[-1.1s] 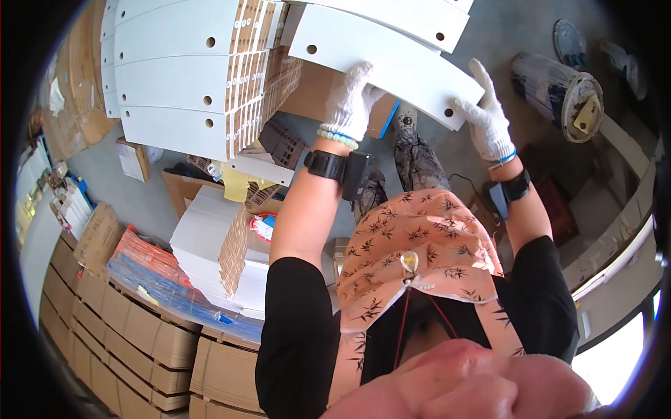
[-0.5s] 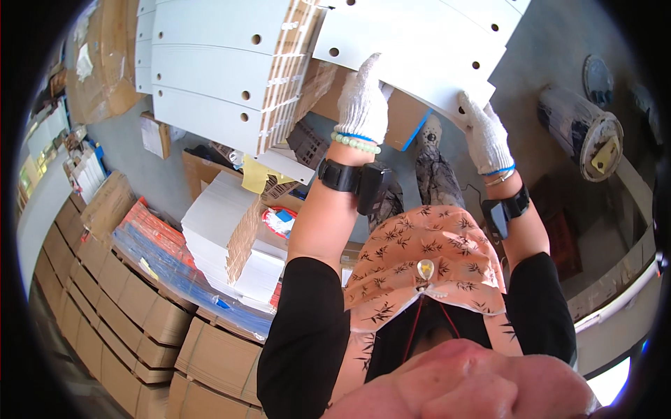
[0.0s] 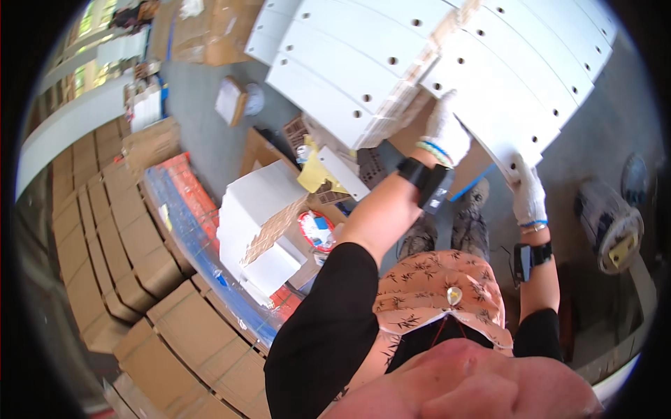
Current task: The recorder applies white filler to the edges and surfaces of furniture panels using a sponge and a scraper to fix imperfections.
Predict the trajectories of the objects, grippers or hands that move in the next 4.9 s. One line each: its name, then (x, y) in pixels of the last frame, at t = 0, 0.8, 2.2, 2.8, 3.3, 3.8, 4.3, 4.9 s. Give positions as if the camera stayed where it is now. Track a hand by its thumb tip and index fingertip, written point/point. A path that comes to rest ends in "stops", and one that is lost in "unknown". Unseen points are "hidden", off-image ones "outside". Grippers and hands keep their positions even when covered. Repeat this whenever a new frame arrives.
white panel bunch with two holes: (479, 117) (469, 119) (480, 125) (460, 170) (432, 213) (437, 216) (427, 216) (426, 219)
left hand: (454, 87)/(473, 86) (442, 96)/(465, 97) (474, 122)/(479, 134) (443, 164)/(446, 158) (419, 210)/(422, 204) (428, 213)/(430, 204) (415, 213)/(414, 203) (414, 216)/(413, 208)
right hand: (516, 166)/(515, 156) (500, 167)/(495, 157) (501, 173)/(524, 151) (530, 206)/(540, 186) (514, 160)/(528, 150) (506, 165)/(523, 161) (509, 161)/(529, 154) (512, 160)/(522, 163)

